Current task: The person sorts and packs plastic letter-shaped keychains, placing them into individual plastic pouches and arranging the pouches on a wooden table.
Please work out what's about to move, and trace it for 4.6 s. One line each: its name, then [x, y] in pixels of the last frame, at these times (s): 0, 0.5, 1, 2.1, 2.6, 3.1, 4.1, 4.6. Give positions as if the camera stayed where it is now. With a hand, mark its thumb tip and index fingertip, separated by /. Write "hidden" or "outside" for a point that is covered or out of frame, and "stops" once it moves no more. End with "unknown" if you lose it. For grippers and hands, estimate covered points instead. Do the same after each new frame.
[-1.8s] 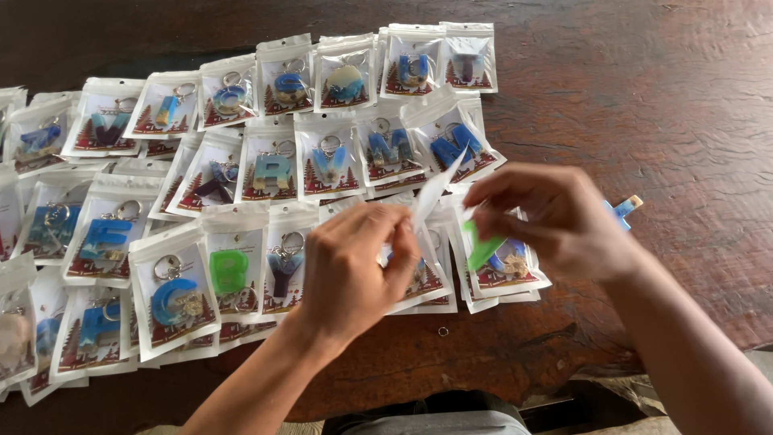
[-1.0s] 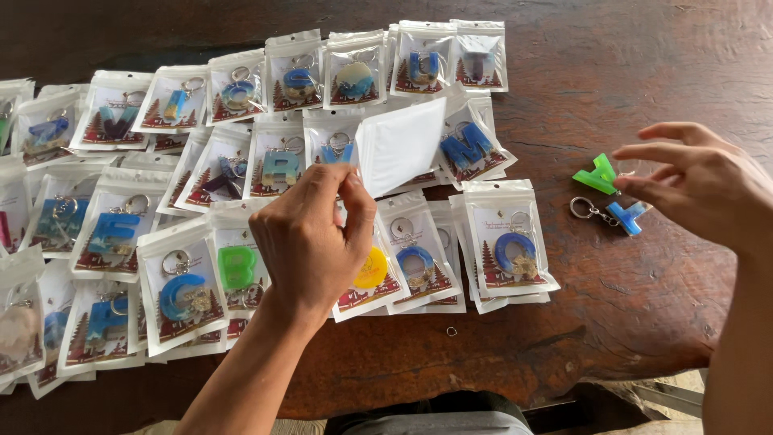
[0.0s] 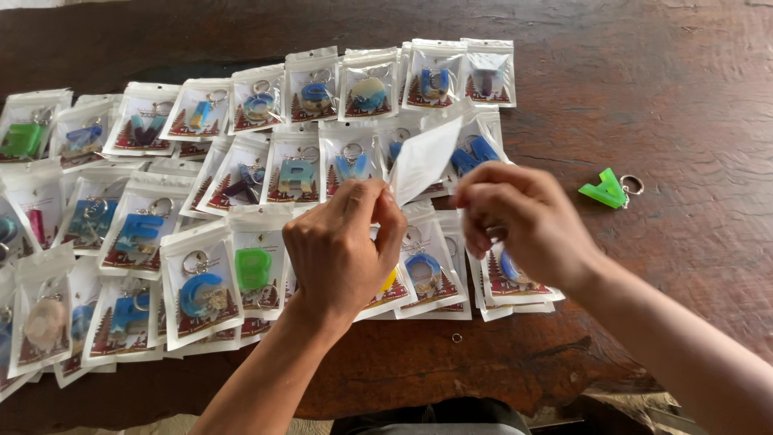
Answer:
blue T keychain: [495, 230] [466, 213] [469, 228] [474, 231] [454, 245] [467, 230] [481, 229] [482, 209]
white zip pouch with printed card: [425, 160] [380, 182] [388, 185] [391, 192] [385, 196] [385, 203] [439, 242] [437, 231]
left hand: [384, 195]/[383, 200] [427, 218]/[419, 221] [427, 235]/[423, 237] [437, 239]/[427, 231] [429, 244]/[419, 244] [436, 243]/[424, 245] [466, 284]/[435, 188] [452, 272]/[424, 185]
right hand: [472, 200]/[462, 205] [433, 217]/[425, 217] [446, 216]/[459, 232] [443, 220]/[459, 230] [435, 231]/[450, 250] [429, 230]/[415, 202] [436, 246]/[443, 251] [465, 216]/[455, 200]

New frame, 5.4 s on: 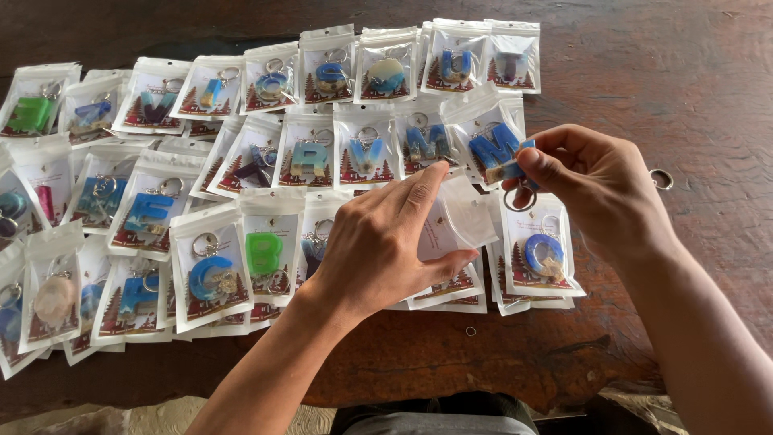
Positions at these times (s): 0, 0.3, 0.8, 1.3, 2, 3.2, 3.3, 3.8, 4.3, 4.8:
blue T keychain: [512, 167] [509, 183] [472, 203] [473, 208] [479, 251] [457, 254] [456, 250] [472, 209] [463, 215] [461, 200]
white zip pouch with printed card: [459, 217] [458, 218] [458, 218] [461, 221] [478, 243] [470, 239] [469, 238] [456, 205] [455, 213] [452, 198]
left hand: [477, 256]/[439, 164] [478, 259]/[441, 167] [473, 250]/[440, 167] [480, 256]/[446, 167] [500, 280]/[477, 186] [489, 272]/[468, 181] [491, 283]/[469, 180] [389, 178]/[419, 161] [440, 229]/[434, 180] [435, 217]/[422, 169]
right hand: [522, 158]/[511, 160] [518, 163]/[508, 170] [490, 209]/[474, 199] [489, 223]/[480, 197] [499, 250]/[464, 215] [467, 243]/[459, 228] [474, 237]/[465, 228] [515, 215]/[510, 190] [496, 221]/[488, 197] [525, 199]/[514, 166]

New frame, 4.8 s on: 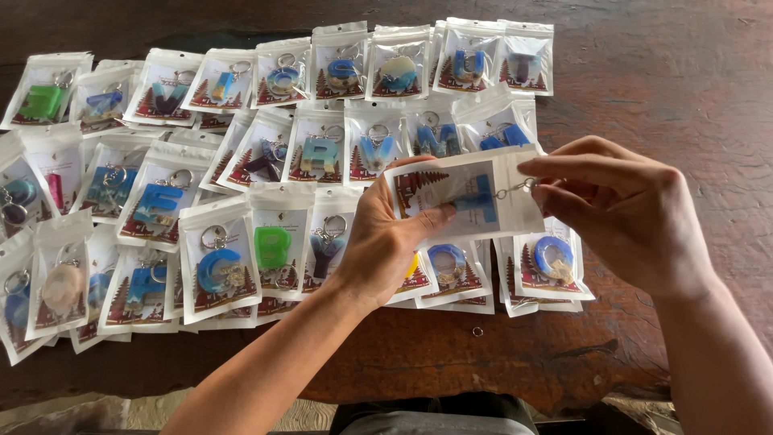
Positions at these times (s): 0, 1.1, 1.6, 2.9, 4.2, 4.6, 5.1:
blue T keychain: [476, 199] [483, 213] [488, 238] [478, 238] [482, 311] [473, 288] [473, 272]
white zip pouch with printed card: [466, 197] [467, 210] [485, 234] [495, 235] [485, 296] [479, 275] [477, 256]
left hand: [449, 216]/[437, 167] [454, 226]/[447, 177] [439, 251]/[475, 189] [463, 255]/[480, 180] [477, 243]/[478, 253] [471, 224]/[460, 246] [453, 209]/[444, 231]
right hand: [541, 200]/[530, 166] [527, 216]/[505, 193] [521, 246]/[522, 224] [506, 234]/[511, 233] [512, 246]/[503, 258] [488, 234]/[497, 246] [506, 226]/[494, 228]

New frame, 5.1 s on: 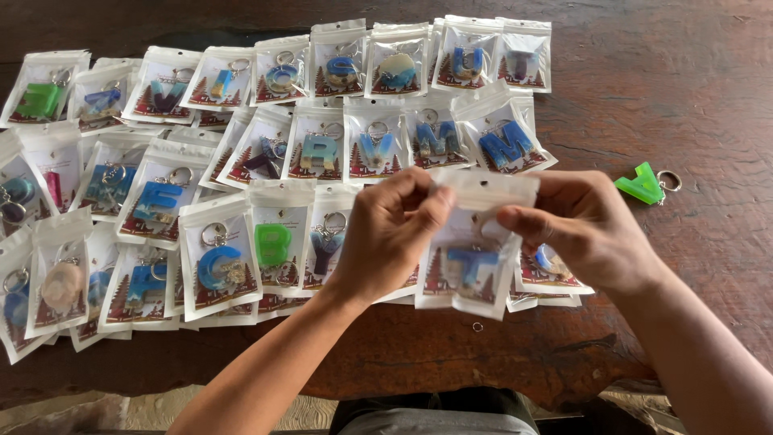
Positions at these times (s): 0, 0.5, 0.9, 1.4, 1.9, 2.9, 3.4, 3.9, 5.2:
blue T keychain: [470, 266] [490, 280] [491, 285] [481, 275] [471, 252] [537, 59] [529, 56] stops
white zip pouch with printed card: [472, 245] [495, 259] [495, 268] [491, 257] [473, 228] [539, 41] [535, 36] stops
pouch with blue M keychain: [502, 137] [502, 137] [502, 137] [502, 137] [502, 137] [502, 137] [502, 137] [517, 108] [459, 240]
left hand: [450, 203]/[441, 226] [475, 228]/[479, 231] [473, 226]/[474, 230] [464, 215]/[454, 239] [442, 195]/[435, 217] [409, 168]/[432, 185] [414, 171]/[444, 188] [420, 162]/[415, 140] [429, 185]/[432, 205]
right hand: [503, 220]/[491, 223] [487, 223]/[481, 223] [489, 218]/[497, 227] [490, 209]/[487, 214] [495, 228]/[470, 204] [548, 38]/[566, 25] [489, 97]/[513, 79] [538, 56]/[532, 72] [452, 186]/[457, 197]

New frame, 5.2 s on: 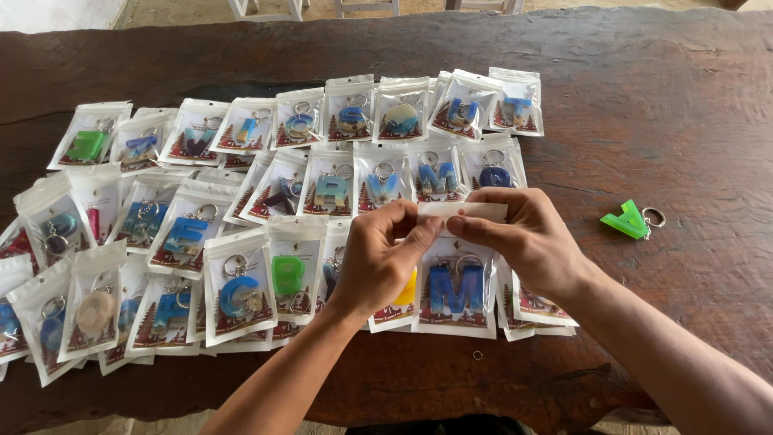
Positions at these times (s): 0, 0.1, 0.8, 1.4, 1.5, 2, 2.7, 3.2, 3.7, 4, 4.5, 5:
pouch with blue M keychain: [457, 271] [457, 265] [436, 253] [501, 161] [499, 163] [492, 162] stops
pouch with blue O keychain: [541, 303] [541, 303] [541, 303] [541, 303] [541, 303] [541, 303] [504, 290] [484, 292] [451, 265] [432, 243] [431, 254] [455, 268]
pouch with green G keychain: hidden hidden hidden hidden hidden hidden [532, 307] [532, 307] [532, 307] [522, 284] [542, 277] [534, 267]
left hand: [430, 221]/[433, 239] [432, 220]/[435, 237] [409, 205]/[414, 218] [388, 190]/[415, 202] [391, 193]/[417, 205] [458, 250]/[461, 253] [475, 262]/[477, 256] [462, 249]/[463, 266] [427, 227]/[422, 239] [400, 204]/[401, 215] [415, 212]/[404, 182] [438, 227]/[427, 195]
right hand: [450, 223]/[455, 232] [451, 222]/[456, 229] [439, 216]/[437, 228] [502, 132]/[524, 131] [504, 135]/[531, 128] [543, 258]/[545, 227] [530, 263]/[526, 247] [486, 255]/[487, 259] [532, 231]/[515, 228] [518, 248]/[521, 232] [555, 233]/[558, 215] [538, 225]/[548, 208]

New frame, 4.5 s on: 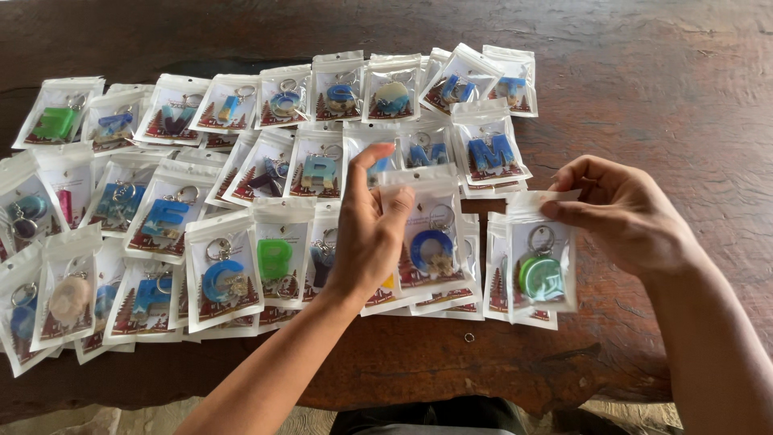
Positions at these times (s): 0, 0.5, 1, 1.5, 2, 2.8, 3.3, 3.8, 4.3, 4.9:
pouch with blue O keychain: [428, 233] [454, 245] [475, 250] [481, 256] [545, 245] [509, 271] stops
pouch with green G keychain: [541, 256] [531, 247] [535, 267] [519, 285] stops
pouch with green B keychain: [280, 253] [280, 253] [280, 253] [280, 253] [280, 253] [280, 253] [280, 253] [297, 248] [392, 114] [428, 144]
pouch with blue C keychain: [223, 271] [223, 271] [223, 271] [223, 271] [223, 271] [223, 271] [185, 264] [176, 265] [195, 261] [204, 258]
left hand: [409, 191]/[398, 160] [434, 206]/[422, 173] [452, 219]/[436, 188] [461, 225]/[443, 192] [457, 296]/[461, 237] [286, 283]/[260, 239] [225, 298]/[214, 256] [233, 315]/[209, 266] [248, 312]/[224, 274] [244, 303]/[230, 267]
right hand: [552, 213]/[555, 195] [534, 206]/[545, 188] [536, 225]/[539, 210] [511, 253]/[482, 225] [567, 239]/[555, 197] [516, 210]/[524, 173] [289, 316]/[264, 237] [319, 293]/[286, 268] [420, 134]/[415, 132] [441, 183]/[430, 175]

